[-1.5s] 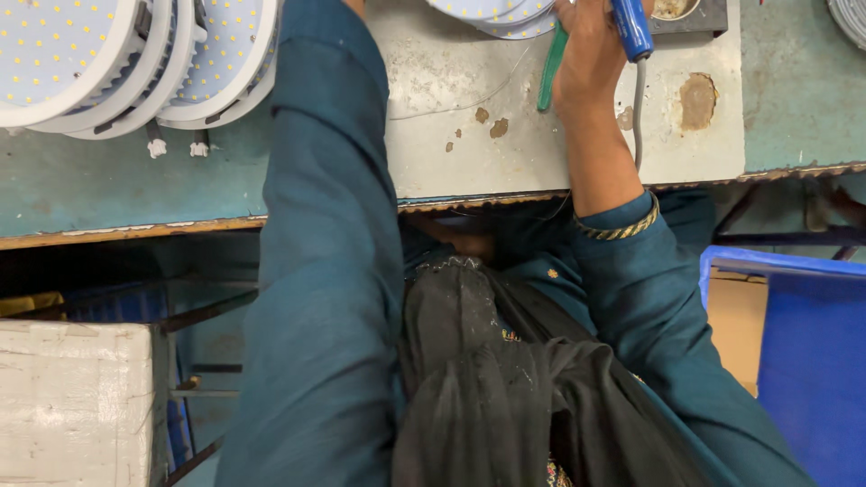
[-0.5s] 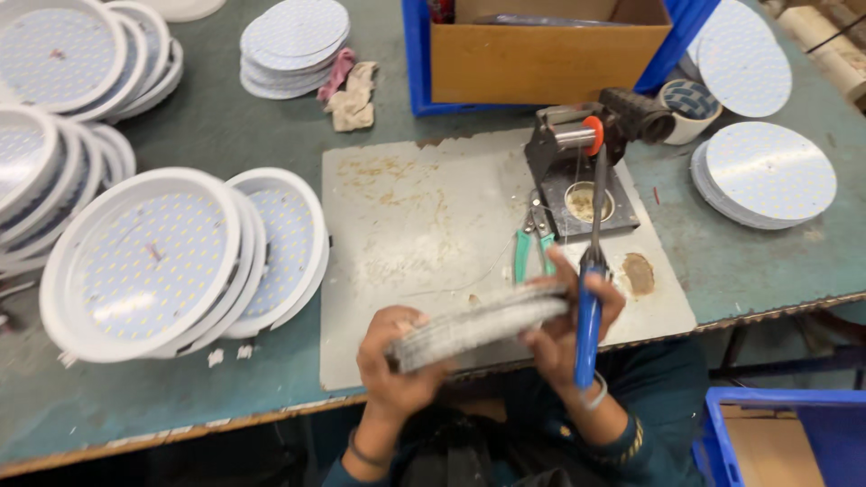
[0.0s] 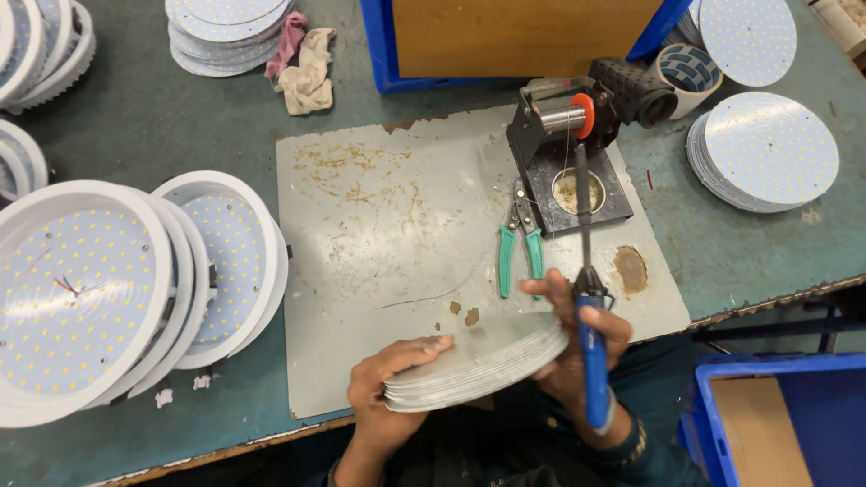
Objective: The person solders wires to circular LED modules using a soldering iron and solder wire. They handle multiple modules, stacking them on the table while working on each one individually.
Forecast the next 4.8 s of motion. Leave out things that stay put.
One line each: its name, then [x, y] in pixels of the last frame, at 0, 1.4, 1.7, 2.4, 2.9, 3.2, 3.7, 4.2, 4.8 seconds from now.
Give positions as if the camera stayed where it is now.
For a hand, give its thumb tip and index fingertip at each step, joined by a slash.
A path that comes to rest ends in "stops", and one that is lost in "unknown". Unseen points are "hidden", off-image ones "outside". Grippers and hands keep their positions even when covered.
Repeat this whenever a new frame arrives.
stack of round LED boards: [476, 363] [400, 165] [411, 182] [449, 234] stops
left hand: [452, 376]/[429, 345] [383, 159]/[335, 134] unknown

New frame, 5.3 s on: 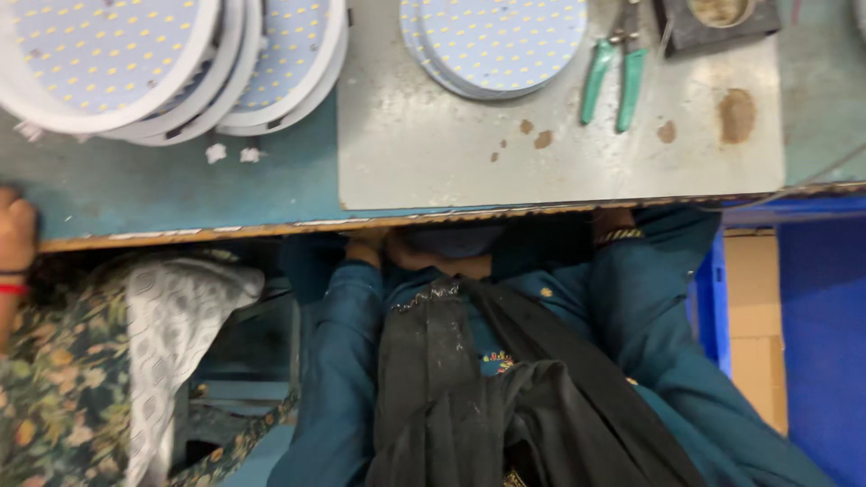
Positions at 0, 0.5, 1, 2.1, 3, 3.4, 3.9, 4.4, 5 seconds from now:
stack of round LED boards: [495, 30] [495, 30] [495, 30] [495, 30] [523, 72] [548, 55] outside [731, 68] [607, 122]
piece of solder wire: hidden hidden hidden [544, 298] [504, 242] [494, 227] hidden hidden [481, 17]
left hand: [387, 222]/[381, 223] [382, 220]/[377, 222] [383, 228]/[379, 231] [479, 303]/[484, 296] [469, 184]/[469, 187] [471, 158]/[472, 160] [446, 132]/[445, 130] outside [472, 76]/[479, 80]
right hand: [579, 160]/[588, 155] [592, 175]/[600, 168] [594, 173]/[602, 164] [618, 245]/[608, 237] [492, 10]/outside outside outside [777, 130]/outside [657, 135]/[747, 67]

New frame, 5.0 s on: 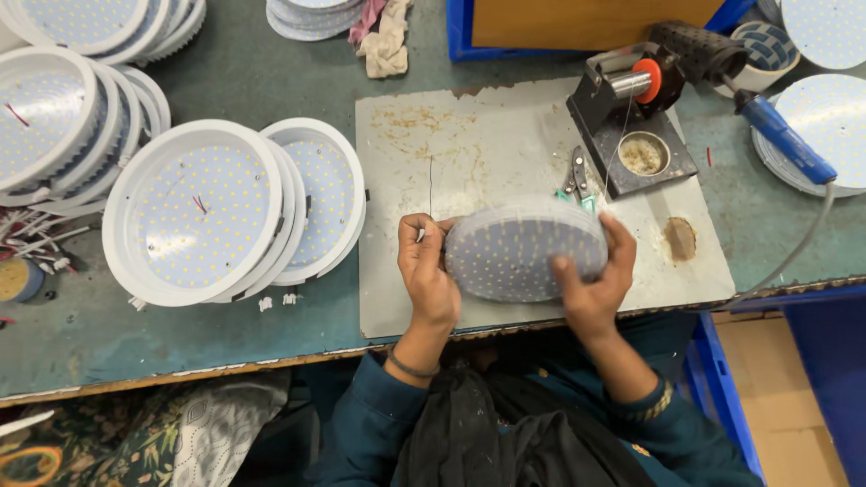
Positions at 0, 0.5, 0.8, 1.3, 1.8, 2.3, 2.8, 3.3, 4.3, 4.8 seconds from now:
blue soldering iron: [759, 114] [759, 114] [759, 114] [759, 114] [784, 115] [580, 237] [532, 230] [544, 231] [551, 239] [645, 245]
stack of round LED boards: [525, 250] [490, 259] [480, 262] stops
piece of solder wire: [432, 196] [419, 299] [432, 299] [460, 305] [458, 299] [451, 302] [451, 300] [452, 298] [480, 338] hidden
round LED board: hidden [492, 259] [488, 264] [488, 264] [488, 264] [488, 264] [488, 264] [488, 264] [478, 267] [447, 272]
left hand: [430, 226]/[436, 228] [419, 296]/[413, 297] [435, 302]/[429, 301] [452, 315]/[446, 310] [451, 310]/[445, 306] [445, 310]/[436, 310] [447, 308]/[437, 309] [448, 307]/[438, 308] [471, 340]/[468, 333] [395, 309]/[397, 304]
right hand: [558, 257]/[603, 215] [501, 233]/[517, 192] [512, 229]/[527, 198] [749, 204]/[784, 186] [786, 128]/[807, 113] [673, 243]/[674, 244] [609, 239]/[610, 246] [629, 241]/[628, 249] [638, 242]/[635, 251] [730, 245]/[717, 252]

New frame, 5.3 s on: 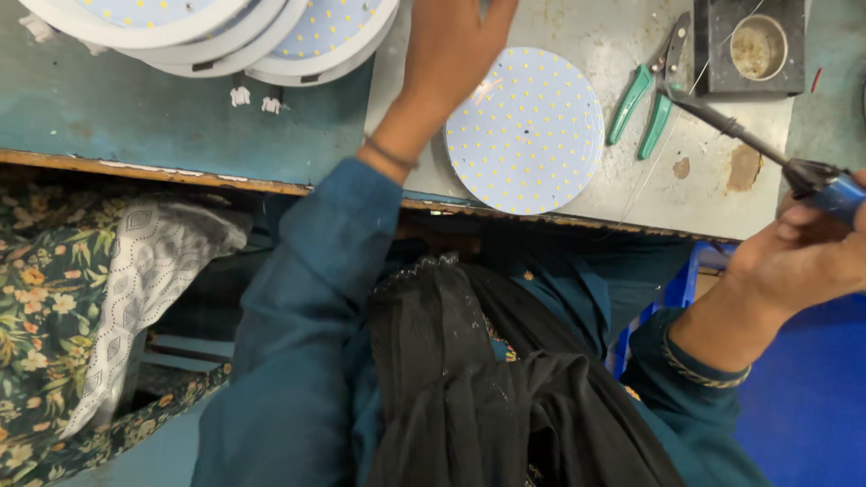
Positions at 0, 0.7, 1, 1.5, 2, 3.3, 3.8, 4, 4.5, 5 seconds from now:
blue soldering iron: [834, 192] [679, 169] [656, 163] [657, 161] [638, 168] [711, 172] [780, 158] [785, 166] [725, 163] [729, 152]
piece of solder wire: hidden [498, 185] [499, 184] [500, 173] [491, 179] [394, 227] [401, 228] [404, 228] [411, 229] hidden
round LED board: [476, 96] [468, 15] stops
round LED board: [525, 131] [525, 131] [525, 131] [525, 131] [525, 131] [466, 154] hidden hidden hidden outside
right hand: outside/[829, 201] [700, 156]/[689, 168] [672, 148]/[665, 155] [677, 149]/[667, 159] [656, 157]/[650, 164] [748, 167]/[731, 176] [830, 201]/[777, 203] [816, 195]/[783, 182] [765, 167]/[738, 172] [766, 153]/[743, 161]

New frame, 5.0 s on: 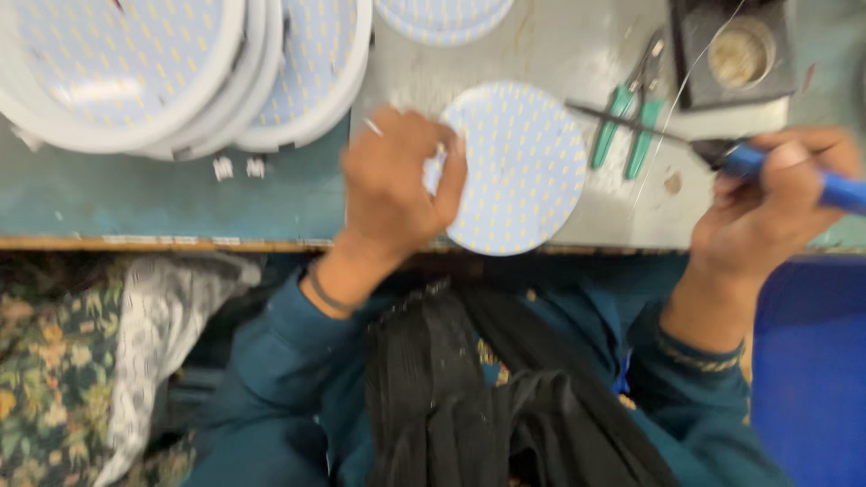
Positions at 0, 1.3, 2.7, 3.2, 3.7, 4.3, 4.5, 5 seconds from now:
blue soldering iron: [744, 161] [665, 186] [710, 187] [794, 181] [619, 155] [655, 128] [655, 157] [690, 156]
piece of solder wire: hidden [497, 194] hidden hidden [569, 189] [518, 177] [444, 230] [453, 230]
round LED board: [506, 168] [506, 168] [458, 202] hidden hidden hidden outside outside
left hand: [456, 145]/[445, 148] [493, 205]/[486, 201] [392, 256]/[396, 257] [506, 49]/[500, 52] [557, 197]/[552, 202] [474, 193]/[467, 191] [439, 233]/[430, 226] [444, 245]/[434, 237]
right hand: [787, 158]/[761, 166] [684, 168]/[673, 177] [757, 180]/[735, 189] [847, 187]/[807, 180] [574, 198]/[620, 173] [599, 177]/[650, 158] [623, 182]/[649, 156] [702, 167]/[710, 143]

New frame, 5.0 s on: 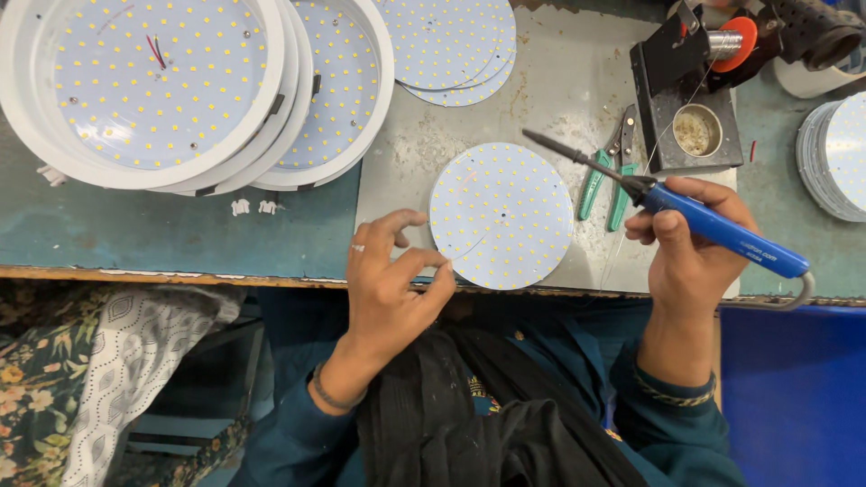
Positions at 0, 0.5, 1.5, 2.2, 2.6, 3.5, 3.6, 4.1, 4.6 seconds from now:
blue soldering iron: [660, 199] [650, 222] [646, 227] [635, 232] [673, 231] [751, 230] [745, 230] [749, 237] [678, 256]
piece of solder wire: [456, 257] [459, 243] [458, 244] [466, 240] [453, 299] [401, 155] [407, 154] [452, 203] [503, 259]
round LED board: [501, 215] [501, 215] [501, 215] [501, 215] [473, 228] [456, 132] [454, 121] [444, 66] [444, 66]
left hand: [447, 271]/[438, 263] [450, 253]/[442, 251] [449, 253]/[442, 252] [461, 249]/[453, 245] [446, 304]/[444, 298] [472, 132]/[463, 133] [479, 140]/[471, 141] [521, 166]/[515, 151] [496, 264]/[486, 264]
right hand: [672, 208]/[675, 190] [679, 208]/[658, 216] [674, 215]/[652, 223] [667, 224]/[646, 232] [716, 225]/[689, 231] [798, 255]/[752, 224] [793, 255]/[747, 224] [800, 244]/[761, 244] [712, 249]/[690, 252]

